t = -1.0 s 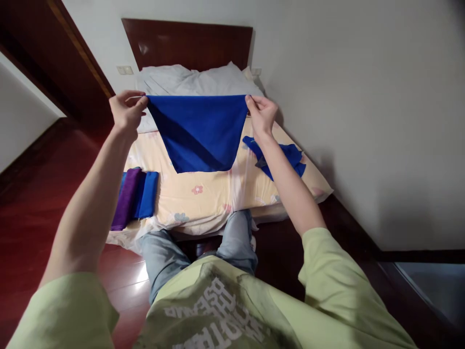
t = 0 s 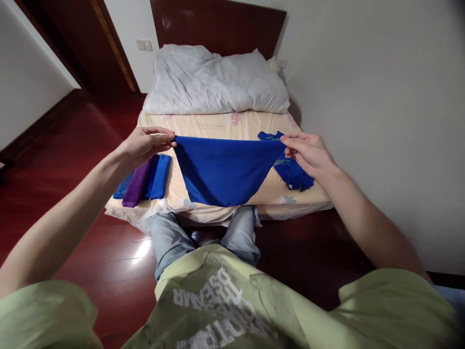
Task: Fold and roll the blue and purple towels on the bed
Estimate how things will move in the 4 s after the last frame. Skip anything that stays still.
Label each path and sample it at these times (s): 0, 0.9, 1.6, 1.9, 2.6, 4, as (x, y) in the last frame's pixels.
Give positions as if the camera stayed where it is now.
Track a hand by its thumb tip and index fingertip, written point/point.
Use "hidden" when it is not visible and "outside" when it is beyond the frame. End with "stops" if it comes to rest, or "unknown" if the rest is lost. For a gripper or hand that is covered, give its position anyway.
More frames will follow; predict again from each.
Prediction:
blue towel: (227, 170) (211, 158) (210, 180) stops
left hand: (173, 137)/(171, 136) (182, 177)/(180, 176) (184, 197)/(181, 197) (184, 198)/(181, 197) (182, 198)/(179, 200) (234, 201)/(235, 202)
right hand: (278, 137)/(282, 139) (238, 176)/(240, 178) (232, 200)/(234, 201) (231, 199)/(233, 200) (233, 201)/(238, 204) (230, 162)/(230, 161)

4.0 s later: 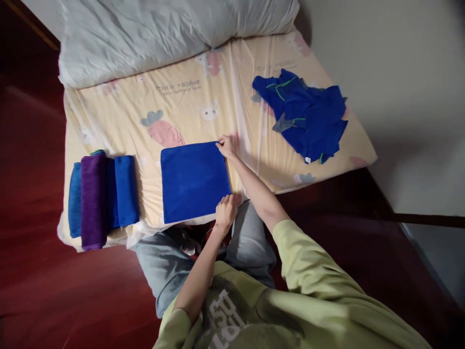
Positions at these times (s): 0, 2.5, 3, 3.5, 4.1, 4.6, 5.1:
blue towel: (195, 181) (197, 178) (189, 170) stops
right hand: (217, 143)/(216, 141) (219, 139)/(219, 138) (199, 133)/(197, 127) (196, 146)/(198, 134) (210, 188)/(204, 172) (223, 200)/(214, 187) (230, 192)/(220, 189)

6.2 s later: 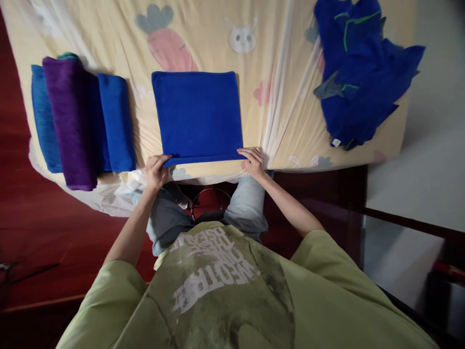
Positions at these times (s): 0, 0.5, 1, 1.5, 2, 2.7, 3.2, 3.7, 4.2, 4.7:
blue towel: (198, 117) (199, 122) (199, 123) (199, 123) (199, 123) (199, 124) (199, 124) (199, 124) (199, 123) (200, 132)
left hand: (167, 165)/(172, 156) (165, 159)/(167, 158) (165, 154)/(164, 155) (166, 154)/(165, 155) (166, 155)/(166, 156) (167, 157)/(171, 156) (171, 159)/(178, 153) (176, 168)/(177, 153) (166, 163)/(170, 152) (163, 155)/(160, 153)
right hand: (247, 156)/(235, 152) (244, 151)/(241, 148) (243, 147)/(242, 148) (243, 147)/(242, 147) (242, 146)/(242, 146) (244, 147)/(240, 150) (240, 151)/(232, 149) (240, 159)/(232, 149) (243, 153)/(234, 145) (243, 148)/(241, 152)

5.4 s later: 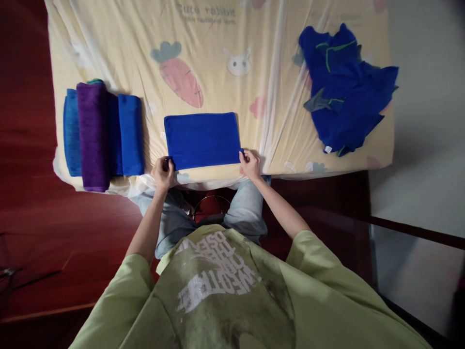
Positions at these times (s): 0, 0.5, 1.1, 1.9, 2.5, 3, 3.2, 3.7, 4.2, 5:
left hand: (170, 161)/(169, 159) (171, 161)/(168, 158) (177, 168)/(178, 159) (170, 161)/(168, 159) (170, 160)/(167, 161) (170, 160)/(167, 159) (170, 160)/(167, 159) (171, 161)/(166, 160) (172, 163)/(175, 159) (174, 165)/(175, 155)

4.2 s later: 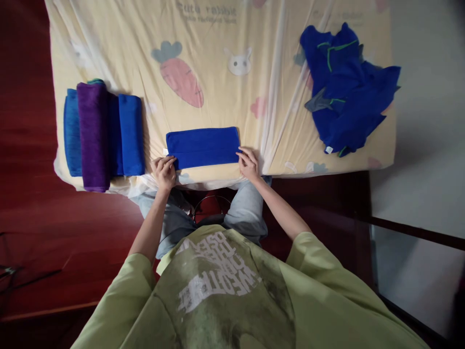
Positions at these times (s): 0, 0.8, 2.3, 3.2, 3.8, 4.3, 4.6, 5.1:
blue towel: (203, 147) (204, 146) (205, 156) (205, 156) (204, 152) (126, 149) (112, 148) (111, 144)
left hand: (172, 163)/(176, 159) (174, 166)/(175, 155) (169, 159)/(167, 158) (175, 166)/(178, 158) (171, 163)/(177, 157) (124, 192)/(129, 182) (120, 185)/(122, 175) (138, 194)/(133, 181)
right hand: (240, 157)/(234, 154) (242, 159)/(234, 149) (241, 152)/(242, 152) (240, 159)/(232, 154) (237, 148)/(234, 142) (140, 105)/(138, 106) (109, 104)/(110, 107) (143, 119)/(117, 107)

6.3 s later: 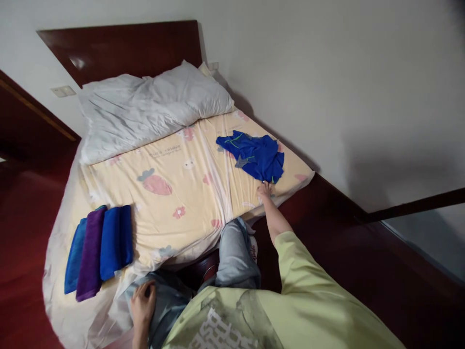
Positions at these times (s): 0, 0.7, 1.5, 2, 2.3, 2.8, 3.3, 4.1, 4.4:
blue towel with white tag: (264, 162) (251, 169) (191, 247) (186, 265) (178, 282) (152, 273) (133, 260) (173, 209) (177, 203)
left hand: (153, 285)/(155, 282) (161, 279)/(164, 274) (139, 308)/(147, 300) (124, 330)/(126, 329) outside (37, 340)/(40, 329) outside (40, 250)/(37, 244) (37, 247)/(36, 241)
right hand: (260, 187)/(258, 184) (238, 167)/(235, 165) (177, 281)/(172, 282) (198, 276)/(191, 279) (218, 255)/(209, 254) (234, 220)/(232, 215) (248, 215)/(253, 212) (266, 163)/(266, 162) (272, 154)/(273, 153)

